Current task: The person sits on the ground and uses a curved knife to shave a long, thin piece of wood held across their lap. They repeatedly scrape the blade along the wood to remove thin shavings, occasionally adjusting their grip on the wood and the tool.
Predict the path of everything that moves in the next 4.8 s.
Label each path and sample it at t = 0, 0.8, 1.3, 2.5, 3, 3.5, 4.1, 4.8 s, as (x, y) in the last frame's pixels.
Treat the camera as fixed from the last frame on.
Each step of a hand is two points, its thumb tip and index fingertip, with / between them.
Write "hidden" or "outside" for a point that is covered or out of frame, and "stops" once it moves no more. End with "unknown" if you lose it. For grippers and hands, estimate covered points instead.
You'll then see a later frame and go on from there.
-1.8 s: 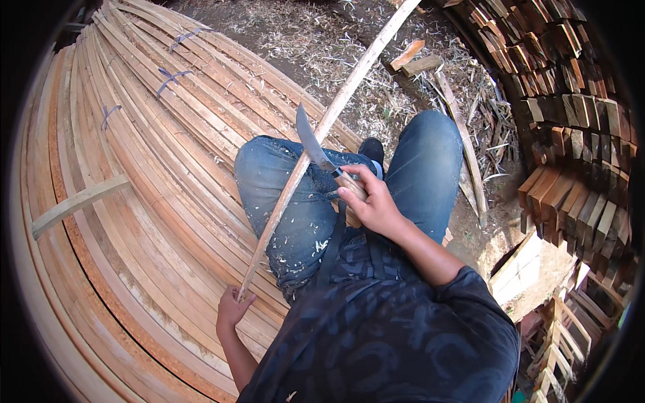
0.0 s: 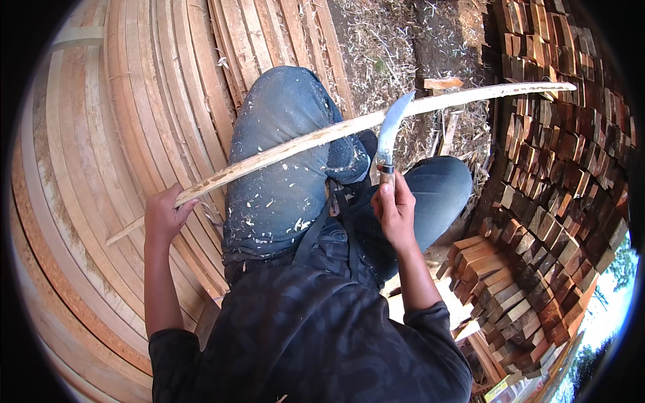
curved knife with wooden handle: (386, 149) (359, 155) (400, 131) (413, 126) (403, 134) (413, 140) (468, 131) (411, 127)
long thin wooden strip: (331, 133) (325, 130) (327, 126) (323, 127) (345, 121) (348, 110) (342, 114) (337, 122)
left hand: (197, 199)/(179, 199) (195, 197)/(178, 201) (196, 196)/(177, 201) (202, 190)/(187, 194) (212, 189)/(193, 190) stops
right hand: (381, 183)/(378, 169) (372, 190)/(370, 172) (396, 170)/(393, 155) (404, 167)/(400, 157) (404, 171)/(395, 166) (415, 174)/(405, 168) (454, 161)/(442, 153) (421, 162)/(411, 155)

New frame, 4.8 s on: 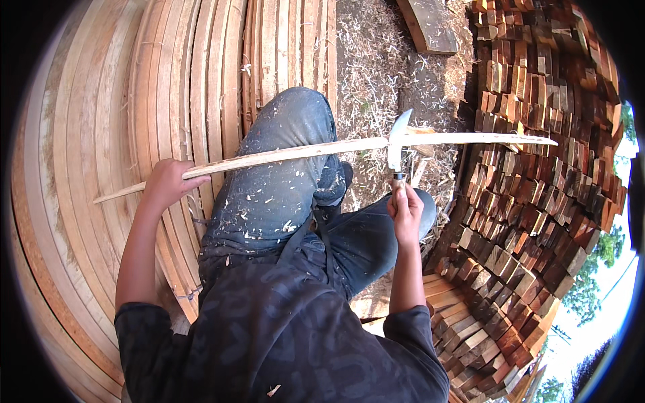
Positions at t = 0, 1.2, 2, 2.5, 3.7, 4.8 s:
curved knife with wooden handle: (395, 158) (334, 169) (294, 172) (290, 181) (266, 155) (377, 151)
long thin wooden strip: (324, 149) (311, 147) (308, 131) (279, 136) (279, 136) (302, 139)
left hand: (207, 178)/(186, 176) (208, 177)/(188, 177) (196, 168)/(180, 134) (308, 212)/(314, 212) (291, 190)/(294, 188) (234, 165)/(218, 133)
right hand: (400, 187)/(391, 182) (365, 195)/(356, 189) (297, 219)/(295, 212) (298, 239)/(315, 220) outside/(463, 392) (374, 184)/(362, 187)

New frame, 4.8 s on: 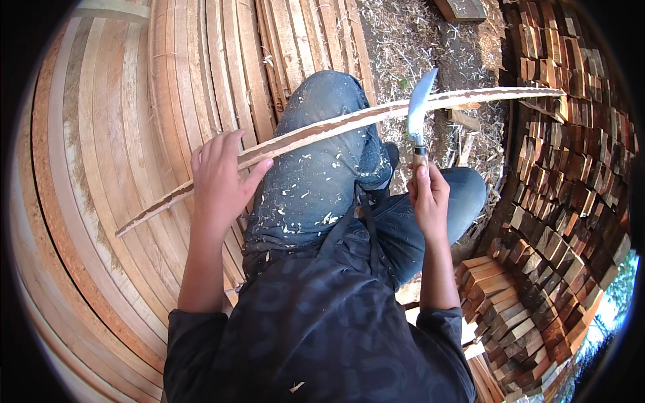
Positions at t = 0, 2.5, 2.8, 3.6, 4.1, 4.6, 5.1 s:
curved knife with wooden handle: (416, 131) (378, 72) (480, 107) (474, 140) (463, 127) (424, 134) (442, 134)
long thin wooden strip: (338, 125) (395, 100) (376, 113) (364, 124) (354, 126) (336, 130) (339, 125)
left hand: (265, 162)/(244, 132) (294, 163)/(290, 128) (233, 171)/(215, 169) (249, 171)/(229, 170) (249, 170)/(230, 165) (249, 166)/(231, 159) (245, 164)/(230, 157)
right hand: (417, 167)/(405, 171) (378, 104)/(382, 102) (445, 134)/(441, 134) (436, 163)/(428, 164) (438, 157)/(428, 158) (418, 172)/(409, 169) (435, 166)/(424, 165)

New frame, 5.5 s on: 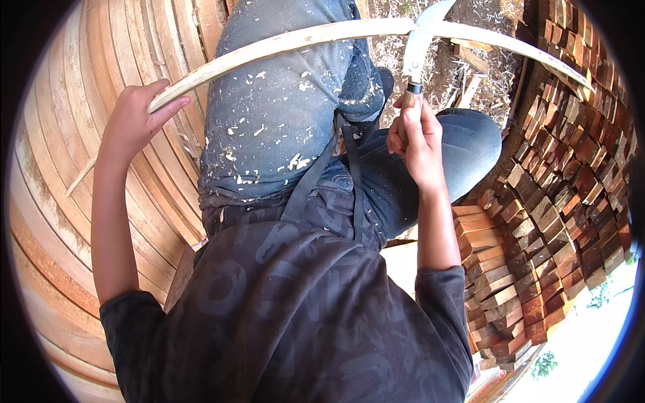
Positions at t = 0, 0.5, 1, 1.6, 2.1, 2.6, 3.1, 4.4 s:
curved knife with wooden handle: (413, 64) (412, 60) (374, 70) (373, 70) (331, 76) (327, 75) (319, 70) (406, 53)
long thin wooden strip: (324, 32) (321, 31) (311, 34) (301, 38) (296, 37) (296, 37) (285, 39) (293, 36)
left hand: (186, 99)/(170, 95) (186, 97)/(169, 92) (183, 96)/(169, 90) (186, 96)/(170, 94) (186, 94)/(172, 91) (188, 93)/(173, 92) (188, 93)/(174, 91) (120, 136)/(113, 145)
right hand: (414, 105)/(403, 102) (417, 99)/(403, 98) (402, 107)/(391, 104) (382, 116)/(370, 110) (345, 120)/(338, 112) (350, 115)/(339, 110) (336, 112)/(325, 108) (380, 104)/(358, 100)

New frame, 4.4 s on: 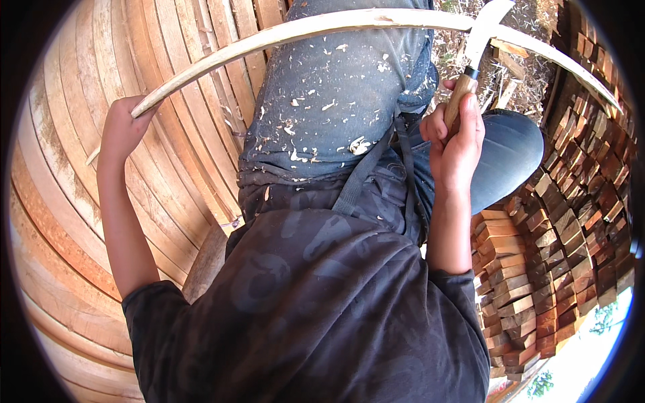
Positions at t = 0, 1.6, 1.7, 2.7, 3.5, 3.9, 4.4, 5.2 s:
curved knife with wooden handle: (476, 50) (457, 50) (439, 49) (346, 69) (474, 35) (446, 36) (395, 45) (329, 79)
long thin wooden strip: (351, 19) (339, 22) (341, 22) (350, 21) (336, 24) stops
left hand: (157, 102)/(148, 111) (157, 101)/(152, 102) (157, 100)/(153, 102) (157, 100)/(153, 99) (157, 97)/(150, 105) (158, 98)/(150, 105) (158, 101)/(154, 101) (159, 98)/(155, 101)
right hand: (450, 94)/(426, 88) (432, 100)/(412, 90) (435, 100)/(415, 91) (368, 119)/(367, 107) (468, 83)/(443, 70) (445, 88)/(421, 77) (391, 98)/(386, 87) (349, 128)/(351, 110)

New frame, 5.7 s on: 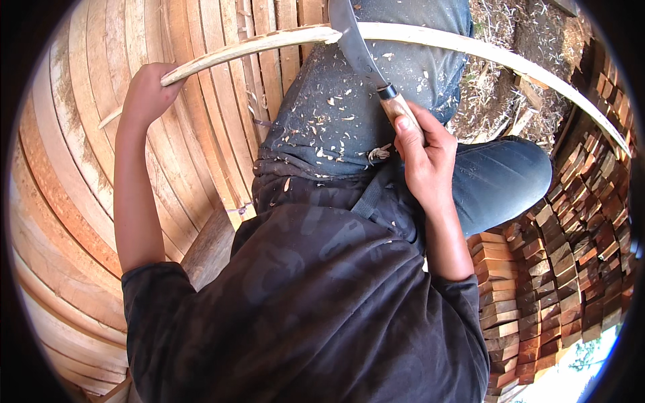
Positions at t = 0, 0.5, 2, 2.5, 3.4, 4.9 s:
curved knife with wooden handle: (369, 69) (350, 90) (370, 71) (353, 75) (335, 68) (336, 66)
long thin wooden strip: (373, 31) (368, 30) (351, 30) (364, 30) (359, 27) (355, 27)
right hand: (395, 119)/(392, 100) (391, 126)/(360, 134) (402, 117)/(365, 126) (394, 115)/(355, 136) (354, 115)/(339, 120) (384, 106)/(341, 127)

